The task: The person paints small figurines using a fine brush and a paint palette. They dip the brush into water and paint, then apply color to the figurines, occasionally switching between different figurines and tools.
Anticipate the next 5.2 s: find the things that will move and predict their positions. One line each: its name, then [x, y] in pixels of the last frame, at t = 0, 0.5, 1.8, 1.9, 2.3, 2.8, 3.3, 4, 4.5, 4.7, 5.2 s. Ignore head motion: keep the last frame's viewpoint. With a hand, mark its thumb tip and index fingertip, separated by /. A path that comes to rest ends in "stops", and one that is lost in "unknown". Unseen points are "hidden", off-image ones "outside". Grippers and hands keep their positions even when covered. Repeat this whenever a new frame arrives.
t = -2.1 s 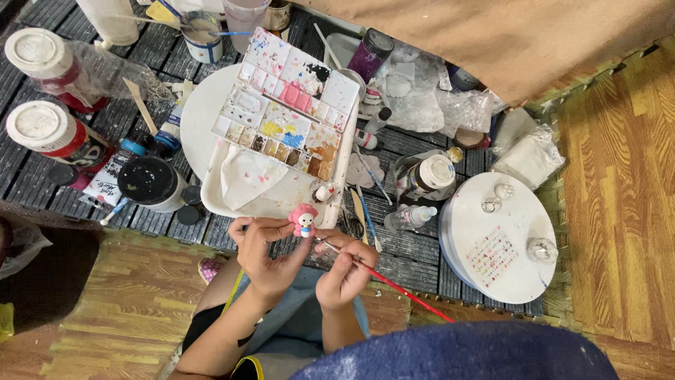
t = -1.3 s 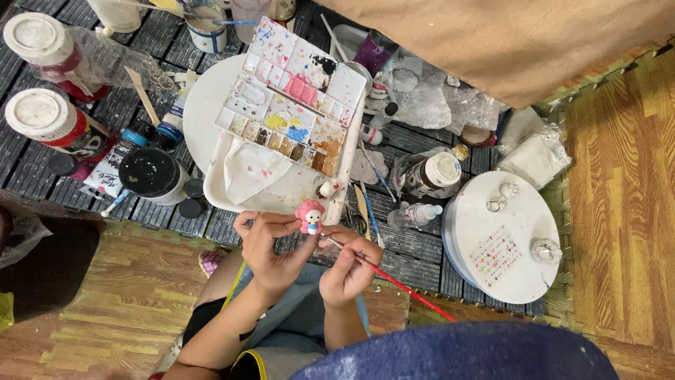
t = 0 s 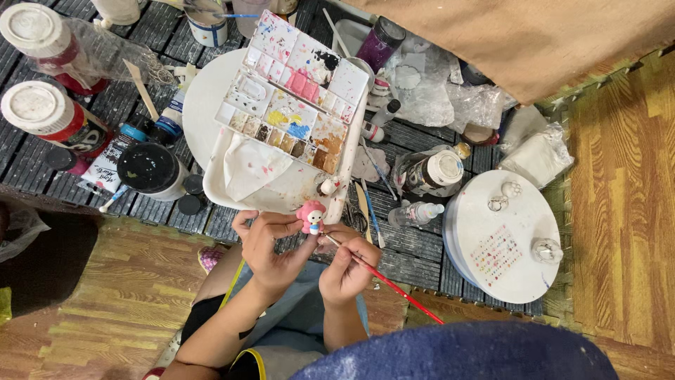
pink hooded figurine: [311, 216] [311, 216] [306, 204] [301, 197] [236, 169] [226, 172] [244, 178] [179, 175] [182, 179] [185, 179] [198, 179]
red fine paintbrush: [383, 279] [394, 276] [396, 255] [396, 252] [361, 242] [357, 233] [358, 237] [343, 81] [332, 81] [328, 85] [339, 90]
left hand: [316, 231]/[298, 228] [317, 229]/[298, 228] [310, 218]/[292, 210] [304, 209]/[287, 198] [240, 182]/[221, 170] [234, 182]/[211, 178] [248, 191]/[230, 177] [175, 189]/[172, 170] [178, 193]/[174, 173] [181, 193]/[177, 173] [198, 194]/[188, 176]
right hand: [343, 250]/[349, 241] [350, 248]/[353, 241] [366, 241]/[360, 234] [366, 238]/[362, 231] [321, 222]/[323, 215] [323, 218]/[324, 212] [336, 221]/[328, 215] [324, 86]/[330, 83] [309, 92]/[316, 92] [307, 95]/[316, 92] [315, 94]/[319, 89]

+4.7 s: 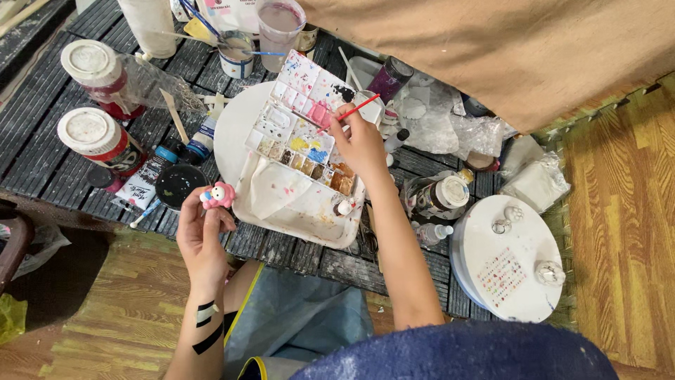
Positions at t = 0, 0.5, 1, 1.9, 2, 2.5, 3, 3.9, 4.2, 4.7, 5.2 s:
pink hooded figurine: [218, 195] [230, 195] [297, 221] [309, 230] [310, 230] [311, 230] [310, 229] [310, 230] [295, 219] [315, 224] [340, 242]
red fine paintbrush: [350, 112] [361, 117] [397, 263] [348, 295] [348, 295] [348, 296] [352, 296] [361, 292] [386, 290] [350, 278] [389, 286]
left hand: [214, 208]/[211, 189] [228, 209]/[221, 193] [294, 232]/[283, 219] [312, 243]/[299, 235] [313, 244]/[300, 236] [314, 242]/[300, 236] [313, 242]/[301, 235] [317, 244]/[301, 237] [301, 232]/[288, 222] [311, 236]/[312, 217] [337, 251]/[338, 229]
right hand: [331, 121]/[339, 118] [340, 120]/[344, 116] [365, 246]/[359, 243] [325, 275]/[336, 268] [325, 275]/[336, 267] [325, 274]/[335, 267] [331, 274]/[339, 267] [335, 267]/[341, 261] [366, 268]/[369, 263] [340, 238]/[348, 233] [367, 247]/[384, 252]

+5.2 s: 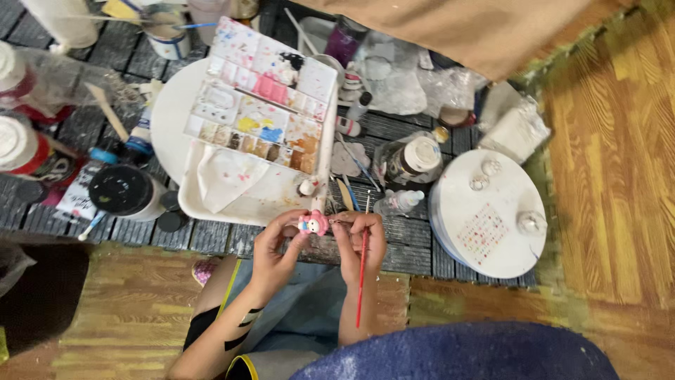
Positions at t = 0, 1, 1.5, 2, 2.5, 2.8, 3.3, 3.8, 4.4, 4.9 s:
pink hooded figurine: [313, 224] [450, 194] [429, 148] [436, 140] [433, 147] [426, 150] stops
red fine paintbrush: [363, 262] [480, 226] [467, 163] [456, 173] [447, 191] [449, 198] [461, 264] [278, 113] [173, 15] [183, 35]
left hand: [306, 234]/[304, 212] [349, 265]/[353, 248] [348, 264]/[351, 245] [347, 263]/[350, 245] [346, 263]/[349, 245] [345, 263]/[348, 245] [326, 261]/[330, 249] [136, 200]/[119, 189] [157, 192]/[137, 169] [149, 189]/[130, 169]
right hand: [336, 226]/[353, 229] [472, 191]/[486, 200] [454, 139]/[468, 145] [448, 149]/[460, 155] [443, 163]/[456, 171] [446, 168]/[459, 170] [477, 233]/[465, 228] [241, 96]/[239, 96] [149, 3]/outside [237, 34]/[239, 19]

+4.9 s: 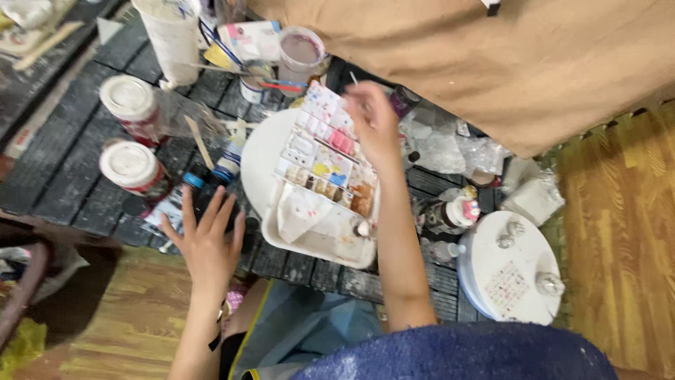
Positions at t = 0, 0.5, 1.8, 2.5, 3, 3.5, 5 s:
small brown figurine keychain with white hat: [363, 228] [363, 228] [369, 256] [358, 251] [358, 249] [323, 233] [329, 228]
left hand: [241, 215]/[231, 196] [308, 131]/[292, 107] [367, 275]/[381, 242] [360, 266]/[364, 227] [365, 268]/[363, 228] [329, 248]/[322, 216] [470, 212]/[467, 197]
right hand: [345, 100]/[348, 89] [363, 252]/[386, 229] [375, 276]/[387, 244] [363, 267]/[375, 243] [363, 266]/[372, 246] [370, 264]/[371, 249] [535, 161]/[542, 153]

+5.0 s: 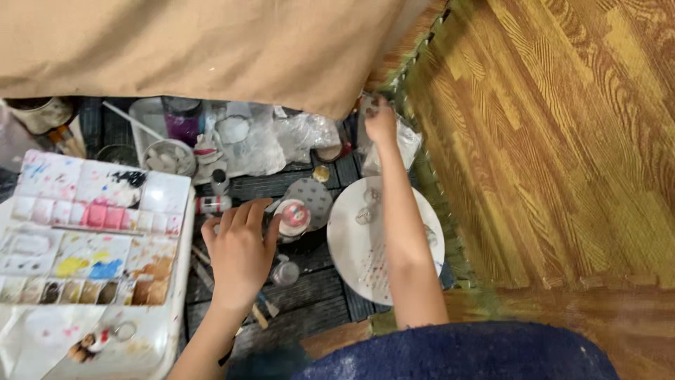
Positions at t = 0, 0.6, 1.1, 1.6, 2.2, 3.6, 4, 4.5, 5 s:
brown bear figurine with pink bow: hidden [371, 93] [357, 161] [223, 297] [174, 314] [186, 307] [173, 335] [141, 379] outside
left hand: [277, 220]/[266, 203] [270, 223]/[257, 204] [269, 249]/[262, 230] [200, 292]/[243, 289] [191, 331]/[173, 297] [136, 357]/[123, 346] [179, 368]/[149, 324] outside/[114, 369] outside
right hand: [371, 107]/[373, 95] [377, 79]/[375, 82] [383, 145]/[375, 147] [240, 258]/[237, 260] [215, 282]/[205, 280] [212, 291]/[216, 283] [211, 304]/[215, 294] [206, 333]/[203, 322] [244, 322]/[244, 312]

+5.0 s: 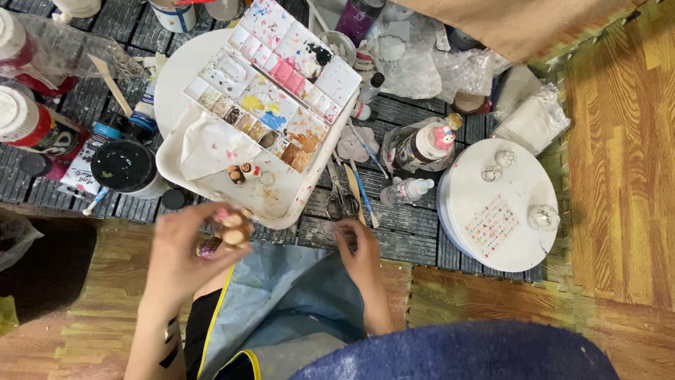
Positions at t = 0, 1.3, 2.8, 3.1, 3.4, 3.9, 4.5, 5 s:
brown bear figurine with pink bow: [234, 227] [196, 160] [255, 168] stops
white marker pen: [323, 158] [325, 210] [313, 209] [318, 215] [328, 194] [336, 214] [348, 243] [350, 214]
white folding paint palette: [274, 84] [268, 96] [249, 70] stops
white plastic tray: [251, 148] [248, 158] [281, 131] stops
paint-stained white tissue: [213, 148] [221, 154] [261, 154] stops
left hand: [247, 251]/[222, 208] [211, 179]/[183, 135] [306, 224]/[303, 182] [293, 228]/[293, 211] [290, 226]/[279, 217] [298, 260]/[298, 258] [295, 273]/[295, 286] [308, 241]/[299, 230]
right hand: [338, 232]/[340, 224] [319, 212]/[313, 210] [321, 222]/[321, 191] [327, 219]/[335, 195] [352, 210]/[386, 209] [303, 235]/[306, 244] [319, 253]/[320, 258] [320, 223]/[317, 228]

